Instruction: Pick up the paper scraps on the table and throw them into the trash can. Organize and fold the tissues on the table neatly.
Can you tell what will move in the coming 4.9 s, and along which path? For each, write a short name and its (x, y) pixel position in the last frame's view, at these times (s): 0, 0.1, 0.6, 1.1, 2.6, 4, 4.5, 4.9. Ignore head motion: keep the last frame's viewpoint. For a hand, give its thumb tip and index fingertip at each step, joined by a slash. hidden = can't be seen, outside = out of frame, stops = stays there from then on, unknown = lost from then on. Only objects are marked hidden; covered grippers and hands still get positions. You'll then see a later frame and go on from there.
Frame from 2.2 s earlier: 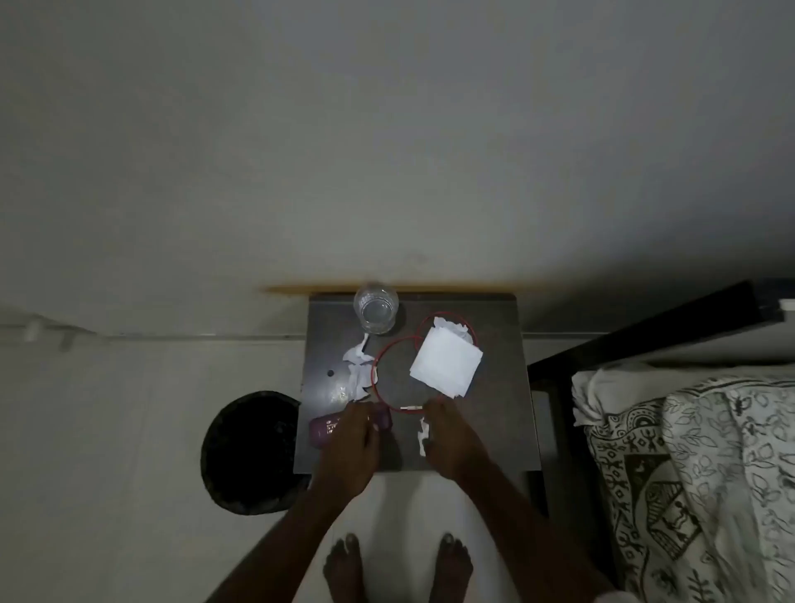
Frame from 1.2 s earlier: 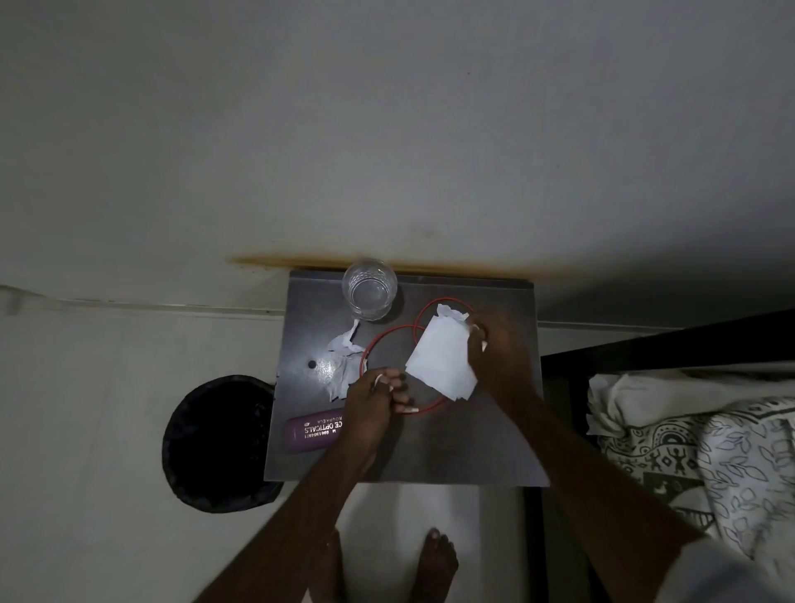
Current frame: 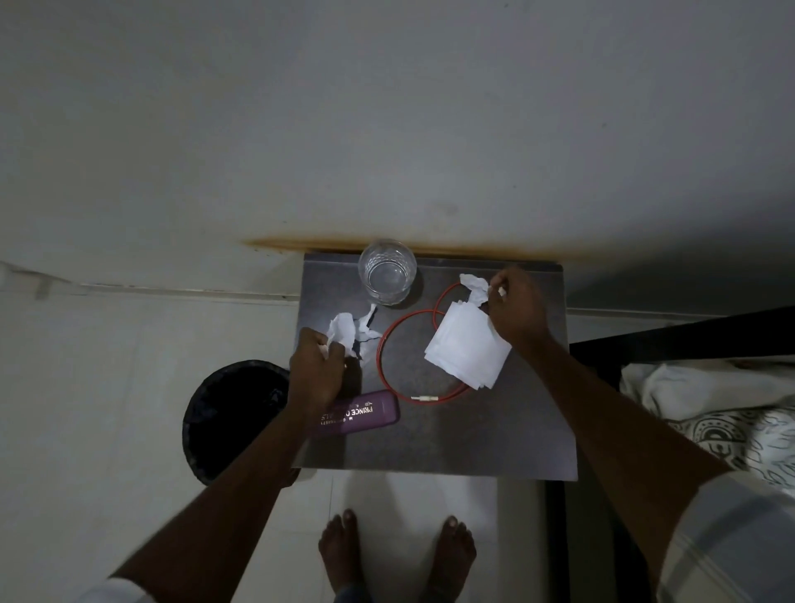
crumpled white paper scrap: (476, 287) (476, 286) (484, 275) (400, 317) hidden hidden hidden hidden
torn white paper scrap: (368, 326) (368, 326) (370, 325) (348, 334) hidden hidden hidden hidden
left hand: (333, 346)/(327, 344) (321, 348)/(319, 335) (360, 325)/(355, 324) (337, 325)/(344, 331) (201, 456)/(197, 434) (436, 371)/(437, 342) (463, 380)/(459, 355) (464, 388)/(460, 360)
right hand: (496, 295)/(494, 290) (490, 301)/(489, 292) (505, 294)/(499, 286) (408, 338)/(400, 315) (241, 449)/(236, 417) (487, 362)/(505, 342) (483, 348)/(488, 351) (467, 353)/(487, 341)

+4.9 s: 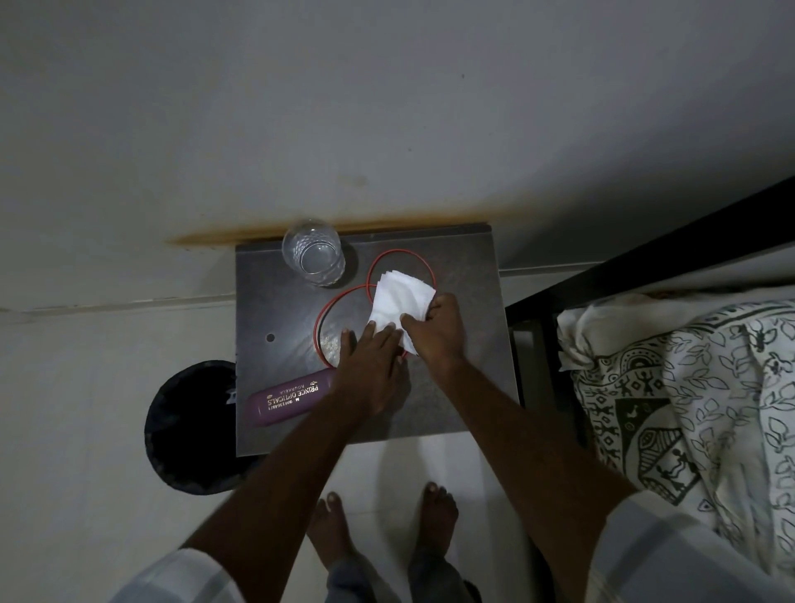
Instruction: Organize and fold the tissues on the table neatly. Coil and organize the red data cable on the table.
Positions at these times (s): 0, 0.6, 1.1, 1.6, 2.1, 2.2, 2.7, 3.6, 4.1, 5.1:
stack of white tissues: (401, 307) (399, 307) (388, 319) (438, 332) (472, 381) (473, 381) (473, 392) stops
red data cable: (365, 291) (365, 291) (365, 291) (365, 291) (365, 291) (365, 291) (375, 309) (402, 289) (309, 148) hidden
left hand: (401, 353)/(398, 328) (401, 356)/(398, 329) (399, 361)/(401, 331) (405, 363)/(406, 338) (449, 423)/(452, 383) (449, 414)/(446, 379) (383, 382)/(383, 364) (340, 379)/(364, 334) unknown
right hand: (402, 320)/(421, 306) (395, 313)/(414, 283) (393, 334)/(395, 316) (450, 334)/(455, 321) (490, 394)/(511, 383) (490, 385)/(510, 369) (428, 339)/(413, 325) (520, 248)/(506, 243) unknown

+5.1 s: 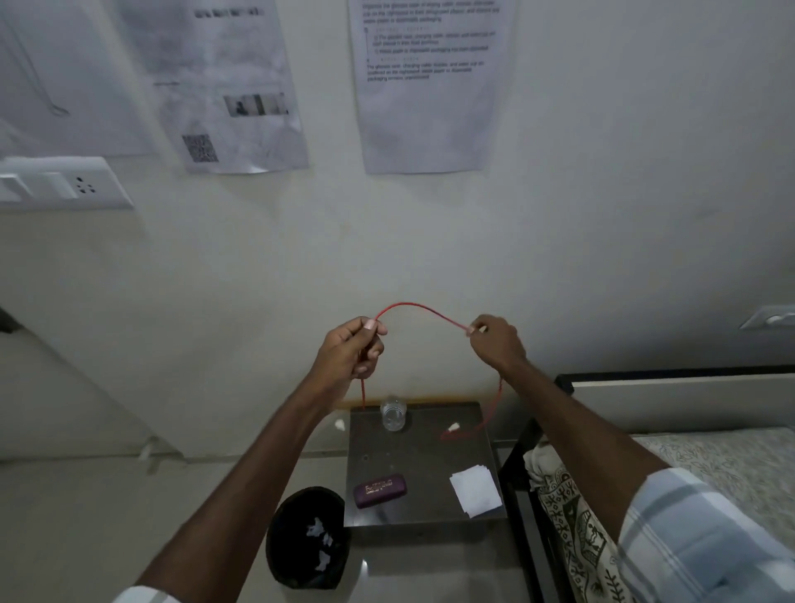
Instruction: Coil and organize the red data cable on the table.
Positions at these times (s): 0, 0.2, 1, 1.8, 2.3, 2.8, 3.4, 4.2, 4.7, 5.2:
red data cable: (416, 307) (403, 300) (417, 321) (506, 384) (396, 354) (403, 367) (413, 382) (418, 376) (398, 357) (398, 371)
left hand: (372, 323)/(386, 334) (374, 310)/(390, 311) (396, 320)/(407, 347) (408, 337)/(407, 369) (390, 323)/(410, 347) (409, 354)/(419, 376) (410, 349)/(412, 390) (407, 345)/(409, 379) (380, 335)/(388, 357) (380, 348)/(391, 372)
right hand: (473, 330)/(469, 335) (442, 355)/(440, 361) (452, 299)/(456, 305) (401, 376)/(405, 375) (436, 357)/(439, 364) (404, 392)/(399, 387) (429, 355)/(428, 349) (432, 351)/(423, 361) (401, 415)/(395, 400) (457, 394)/(459, 406)

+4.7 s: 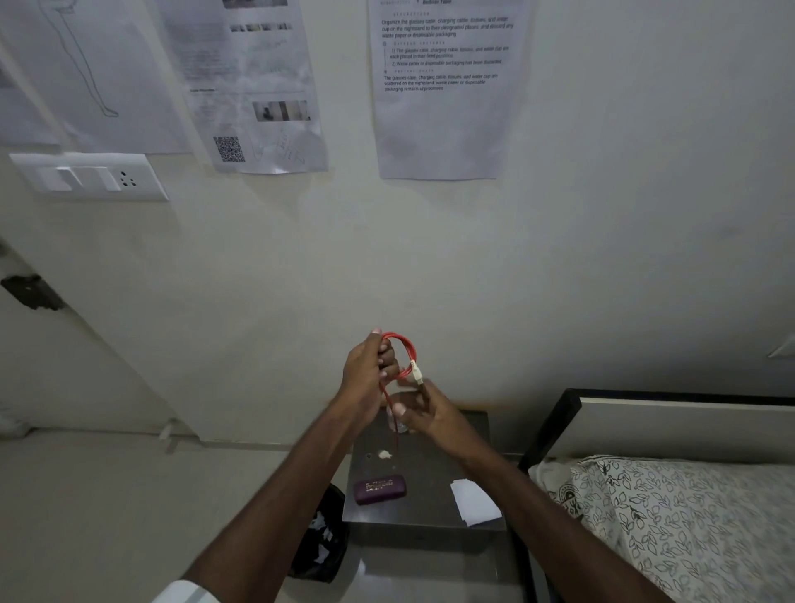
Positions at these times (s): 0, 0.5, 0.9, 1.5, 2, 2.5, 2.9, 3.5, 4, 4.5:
red data cable: (399, 356) (399, 370) (409, 379) (405, 373) (400, 362) (414, 358) (416, 368) (429, 382) (418, 371) (411, 387)
left hand: (379, 331)/(385, 353) (379, 344)/(387, 368) (396, 361)/(411, 385) (391, 366)/(411, 381) (381, 350)/(396, 359) (393, 348)/(409, 365) (397, 354)/(419, 365) (410, 367)/(419, 387) (398, 367)/(409, 376) (393, 361)/(389, 383)
right hand: (393, 410)/(390, 395) (453, 395)/(454, 407) (427, 367)/(417, 371) (410, 415)/(396, 400) (416, 407)/(406, 422) (415, 387)/(407, 401) (429, 377)/(423, 380) (443, 373)/(436, 376) (462, 364)/(457, 372) (457, 383)/(449, 388)

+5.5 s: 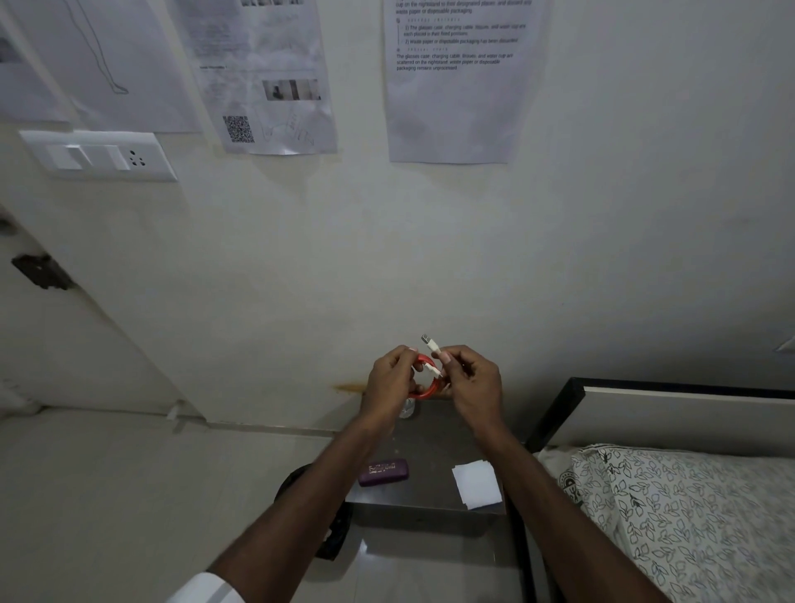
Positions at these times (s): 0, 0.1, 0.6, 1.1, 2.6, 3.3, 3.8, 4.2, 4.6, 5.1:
red data cable: (426, 375) (426, 376) (414, 381) (425, 387) (413, 371) (422, 385) (428, 388) (428, 390) (432, 406) (428, 397)
left hand: (413, 351)/(425, 367) (414, 352)/(424, 369) (389, 338)/(418, 371) (410, 359)/(416, 379) (388, 359)/(403, 365) (397, 366)/(410, 367) (408, 365)/(414, 369) (417, 374)/(421, 381) (421, 379)/(433, 387) (412, 374)/(424, 380)
right hand: (444, 358)/(434, 357) (445, 357)/(435, 355) (429, 382)/(427, 383) (430, 393)/(437, 395) (457, 369)/(451, 370) (440, 377)/(433, 375) (441, 385)/(447, 392) (431, 393)/(437, 399) (436, 386)/(435, 386) (444, 390)/(438, 381)

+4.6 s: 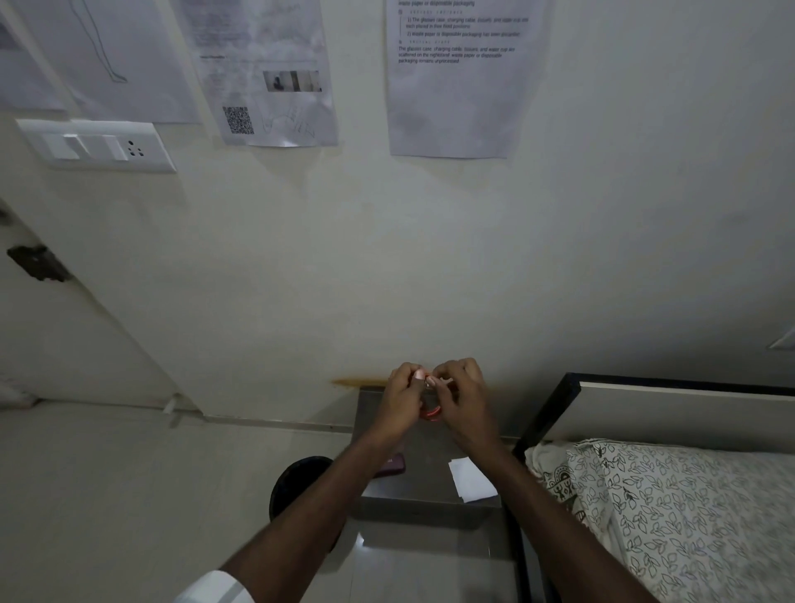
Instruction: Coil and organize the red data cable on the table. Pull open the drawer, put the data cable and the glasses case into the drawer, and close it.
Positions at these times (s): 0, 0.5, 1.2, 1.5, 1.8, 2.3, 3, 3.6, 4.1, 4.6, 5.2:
red data cable: (430, 398) (426, 389) (429, 395) (426, 390) (424, 390) (424, 393) (427, 453) (429, 472) stops
left hand: (419, 372)/(431, 380) (410, 367)/(422, 373) (415, 372)/(426, 376) (410, 371)/(419, 374) (413, 380)/(425, 381) (415, 391)/(423, 383) (419, 444)/(424, 438) (426, 464)/(429, 459) (388, 458)/(392, 457) (351, 471)/(352, 480) (343, 476)/(345, 490)
right hand: (434, 379)/(433, 378) (442, 382)/(436, 374) (439, 376)/(440, 370) (442, 375)/(434, 373) (439, 378)/(437, 371) (437, 386)/(437, 382) (437, 449)/(436, 445) (439, 468)/(439, 469) (472, 477)/(470, 477) (492, 471)/(491, 480) (502, 488)/(496, 492)

